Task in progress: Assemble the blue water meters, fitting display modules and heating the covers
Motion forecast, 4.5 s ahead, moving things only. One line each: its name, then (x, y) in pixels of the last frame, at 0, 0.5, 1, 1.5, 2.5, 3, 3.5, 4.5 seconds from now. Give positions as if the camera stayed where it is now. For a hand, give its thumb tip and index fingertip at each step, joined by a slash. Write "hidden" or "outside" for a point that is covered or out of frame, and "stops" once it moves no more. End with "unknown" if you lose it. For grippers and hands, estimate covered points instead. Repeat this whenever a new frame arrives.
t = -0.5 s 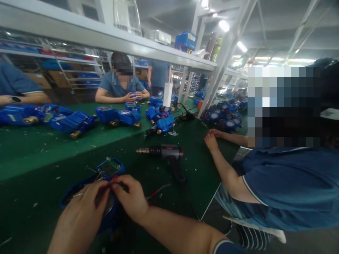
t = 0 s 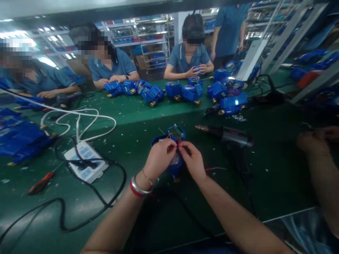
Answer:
left hand: (175, 148)/(178, 148) (175, 148)/(178, 147) (178, 149)/(175, 153) (175, 144)/(177, 148) (175, 146)/(180, 145) (174, 148)/(180, 148) (177, 148)/(181, 147) (176, 152)/(176, 156)

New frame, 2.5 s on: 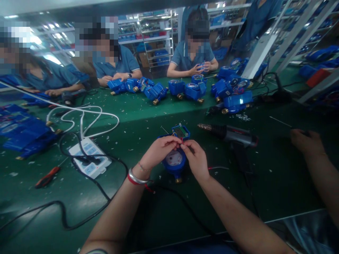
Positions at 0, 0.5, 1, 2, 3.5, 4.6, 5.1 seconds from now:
red and black meter wires: (182, 142) (181, 142) (184, 141) (180, 143) (174, 145) (181, 144) (181, 144)
left hand: (177, 144)/(183, 143) (176, 146)/(183, 146) (179, 146)/(183, 145) (178, 150)/(178, 153) (171, 138)/(172, 144) (176, 149)/(180, 148) (179, 152)/(183, 149)
right hand: (184, 145)/(182, 147) (184, 146)/(181, 146) (185, 148)/(184, 146) (183, 150)/(180, 149) (183, 146)/(180, 155) (183, 152)/(180, 147) unknown

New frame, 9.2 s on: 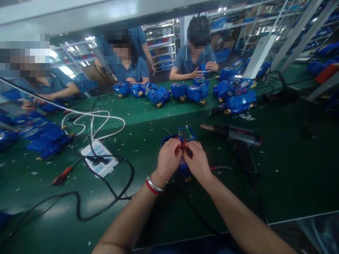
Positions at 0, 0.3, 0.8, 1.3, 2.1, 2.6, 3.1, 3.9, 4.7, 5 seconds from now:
left hand: (177, 149)/(182, 149) (177, 149)/(181, 149) (177, 148)/(182, 149) (175, 148)/(181, 148) (174, 148)/(180, 148) (182, 146)/(183, 149) (178, 142)/(179, 144) (183, 147)/(186, 145) stops
right hand: (186, 151)/(182, 150) (188, 150)/(183, 151) (189, 149)/(184, 153) (190, 150)/(188, 153) (191, 151)/(189, 153) (187, 147)/(183, 150) (192, 144)/(187, 149) (188, 146)/(185, 148) (190, 144)/(187, 146) (192, 143)/(188, 144)

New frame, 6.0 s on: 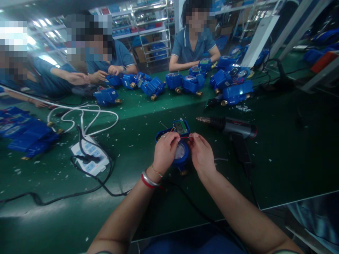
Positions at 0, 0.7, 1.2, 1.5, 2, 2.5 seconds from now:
right hand: (196, 134)/(193, 135) (187, 135)/(186, 137) (185, 138)/(182, 139) (186, 138)/(183, 139) (197, 132)/(193, 133) (196, 133)/(192, 142)

